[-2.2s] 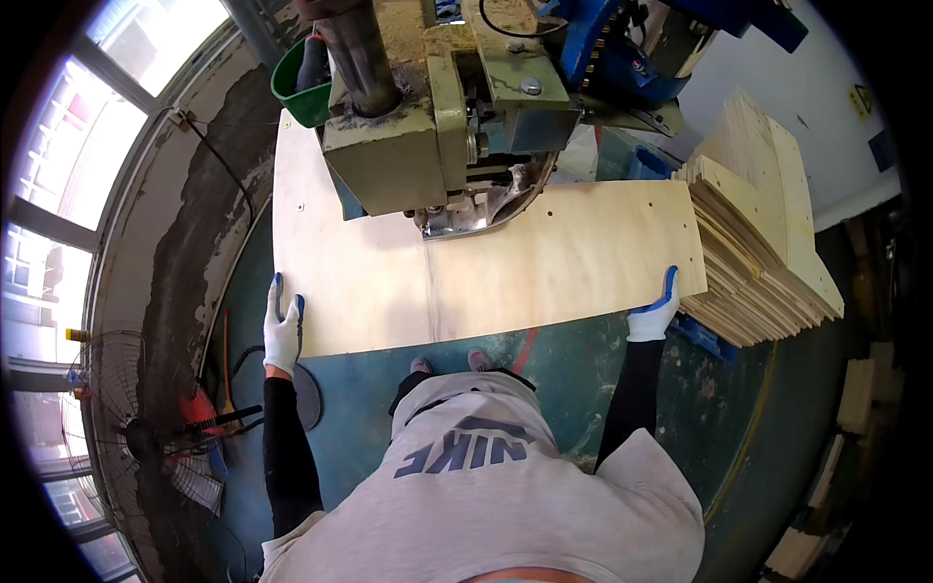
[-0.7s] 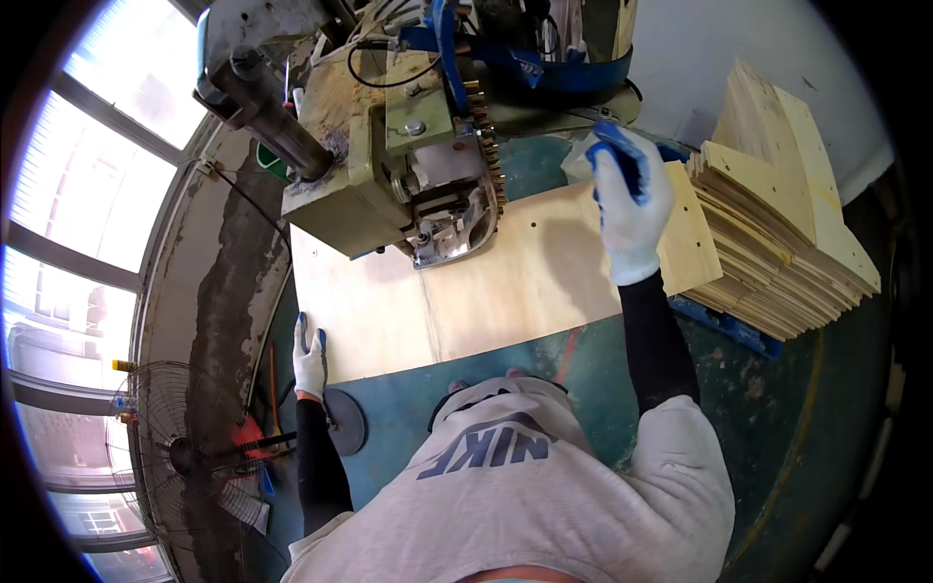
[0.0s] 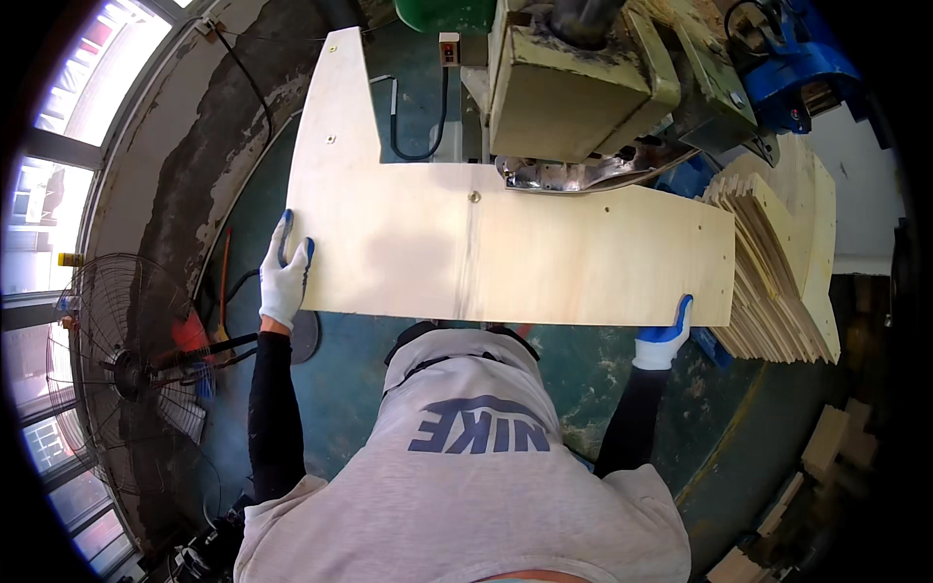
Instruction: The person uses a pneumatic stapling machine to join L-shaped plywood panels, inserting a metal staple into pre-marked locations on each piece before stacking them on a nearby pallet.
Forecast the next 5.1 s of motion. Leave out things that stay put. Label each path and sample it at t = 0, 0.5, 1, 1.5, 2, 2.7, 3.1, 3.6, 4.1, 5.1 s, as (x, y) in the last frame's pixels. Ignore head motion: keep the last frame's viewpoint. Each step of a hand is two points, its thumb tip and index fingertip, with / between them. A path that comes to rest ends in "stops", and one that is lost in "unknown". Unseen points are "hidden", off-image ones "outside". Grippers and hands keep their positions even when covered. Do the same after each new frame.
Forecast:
L-shaped plywood panel with a dark streak: (503, 251) (410, 261) (411, 237) (412, 233) (343, 260) (305, 249) (313, 245) (312, 243) (279, 251) (294, 212)
left hand: (302, 247)/(286, 222) (237, 258)/(227, 235) (242, 233)/(233, 209) (243, 225)/(237, 200) (193, 263)/(184, 245) (176, 253)/(170, 240) (186, 250)/(179, 237) (183, 251)/(186, 249) (152, 265)/(159, 268) (166, 222)/(171, 223)
right hand: (688, 298)/(673, 275) (616, 303)/(604, 281) (613, 278)/(609, 263) (616, 281)/(608, 265) (617, 300)/(606, 279) (559, 281)/(557, 265) (565, 279)/(560, 261) (561, 279)/(563, 264) (537, 268)/(530, 250) (488, 260)/(494, 250)

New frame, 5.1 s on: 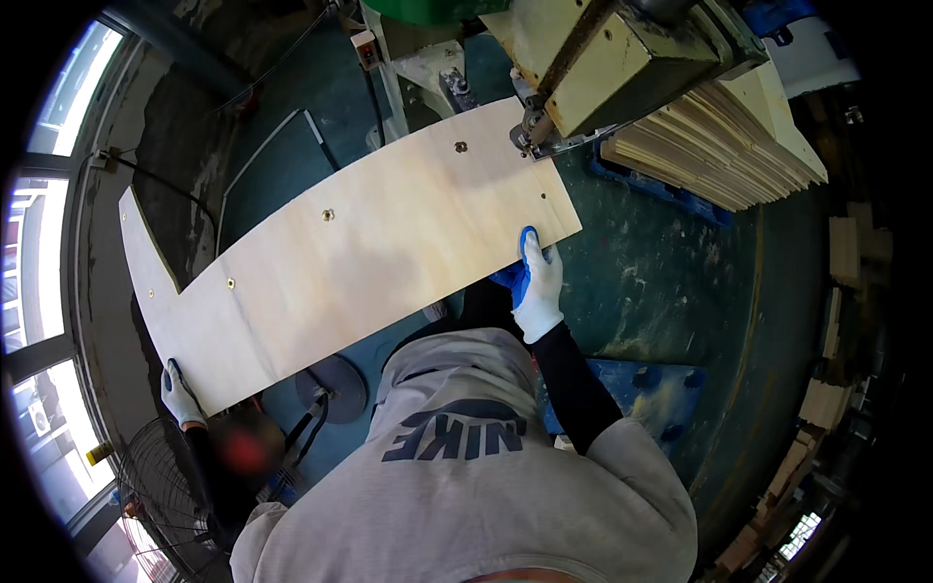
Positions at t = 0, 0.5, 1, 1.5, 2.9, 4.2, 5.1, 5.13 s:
L-shaped plywood panel with a dark streak: (303, 283) (298, 274) (296, 272) (295, 261) (773, 196) (730, 66) (755, 94) (755, 94)
left hand: (170, 363)/(174, 361) (171, 363)/(177, 359) (174, 363)/(181, 360) (168, 358)/(174, 356) (683, 189)/(678, 161) (720, 66)/(700, 45) (686, 270)/(673, 276) (682, 284)/(669, 291)
right hand: (529, 234)/(524, 222) (520, 206)/(517, 195) (510, 191)/(504, 197) (511, 191)/(506, 187) (755, 211)/(757, 193) (774, 114)/(780, 110) (714, 125)/(705, 118) (706, 134)/(697, 128)

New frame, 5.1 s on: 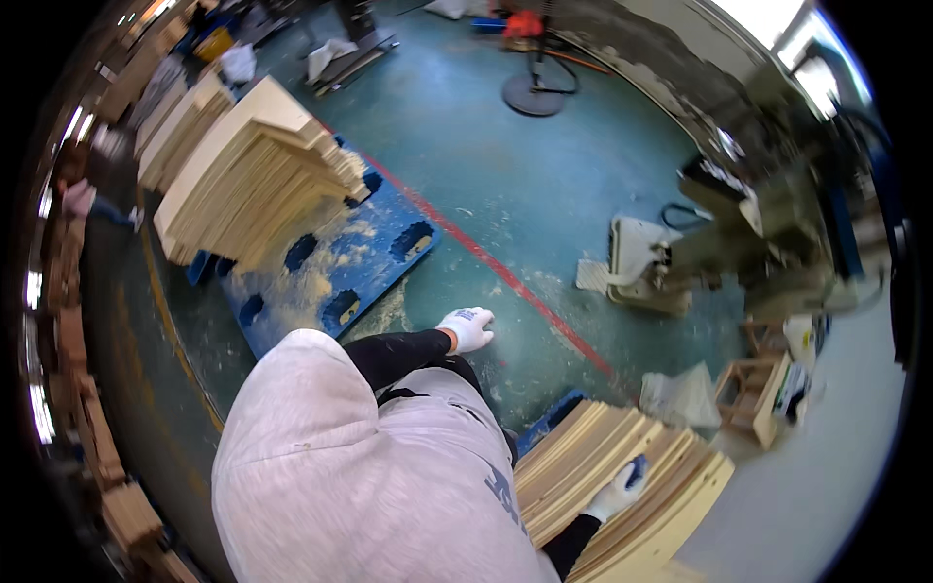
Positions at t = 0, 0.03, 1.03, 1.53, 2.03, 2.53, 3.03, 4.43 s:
L-shaped plywood panel with small knots: (245, 114) (245, 114) (235, 91) (243, 102) (318, 95) (616, 133) (745, 219) (705, 96)
left hand: (493, 333)/(492, 320) (481, 318)/(479, 306) (312, 123)/(281, 132) (383, 206)/(340, 192) (363, 185)/(345, 147) (517, 192)/(512, 183) (691, 211)/(680, 196) (678, 98)/(664, 101)
right hand: (630, 470)/(639, 464) (625, 451)/(633, 445) (494, 203)/(496, 202) (353, 158)/(356, 162) (448, 169)/(439, 159) (539, 291)/(559, 278) (616, 297)/(623, 349) (595, 237)/(605, 254)

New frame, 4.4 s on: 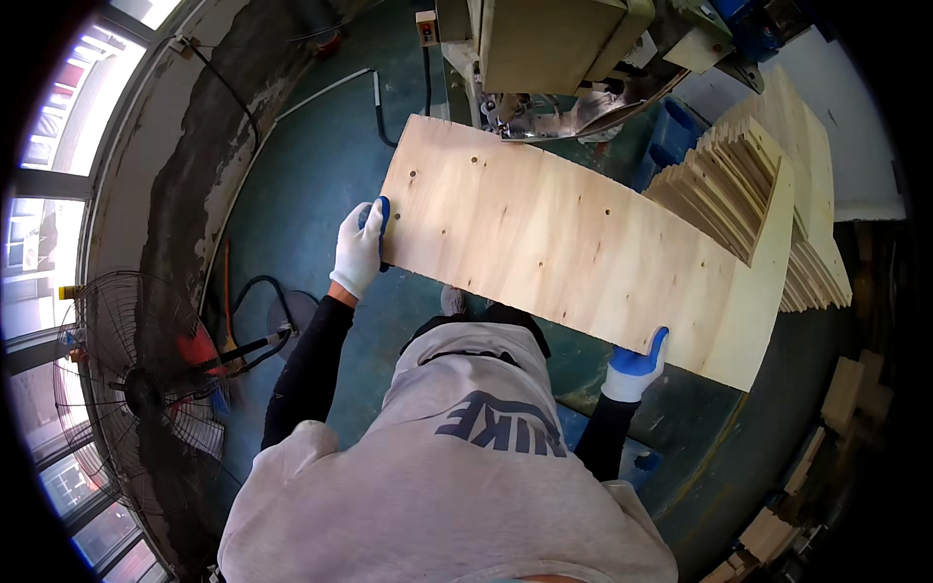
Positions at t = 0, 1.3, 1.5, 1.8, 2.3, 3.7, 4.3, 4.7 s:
left hand: (381, 203)/(385, 223) (408, 161)/(408, 145) (403, 162)/(404, 144) (421, 160)/(422, 139) (464, 151)/(466, 137) (469, 137)/(471, 151) stops
right hand: (667, 332)/(660, 307) (653, 338)/(646, 313) (654, 336)/(647, 311) (667, 346)/(662, 321) (647, 376)/(646, 353) (662, 368)/(663, 345) stops

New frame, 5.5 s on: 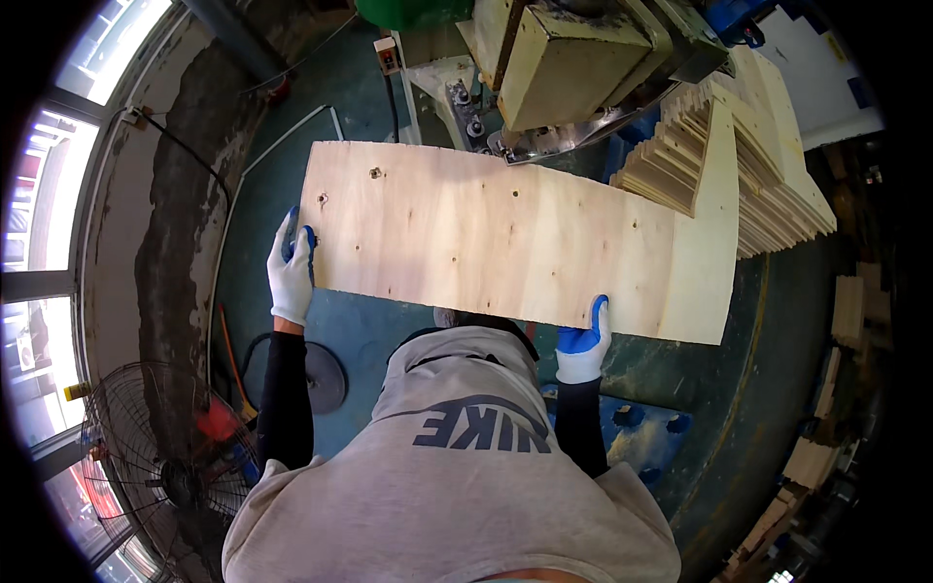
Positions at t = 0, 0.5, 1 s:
L-shaped plywood panel with small knots: (576, 251) (562, 242) (562, 228)
left hand: (304, 230)/(297, 210) (294, 203)/(289, 185) (305, 186)/(300, 170)
right hand: (607, 303)/(593, 280) (595, 288)/(586, 269) (591, 270)/(581, 254)

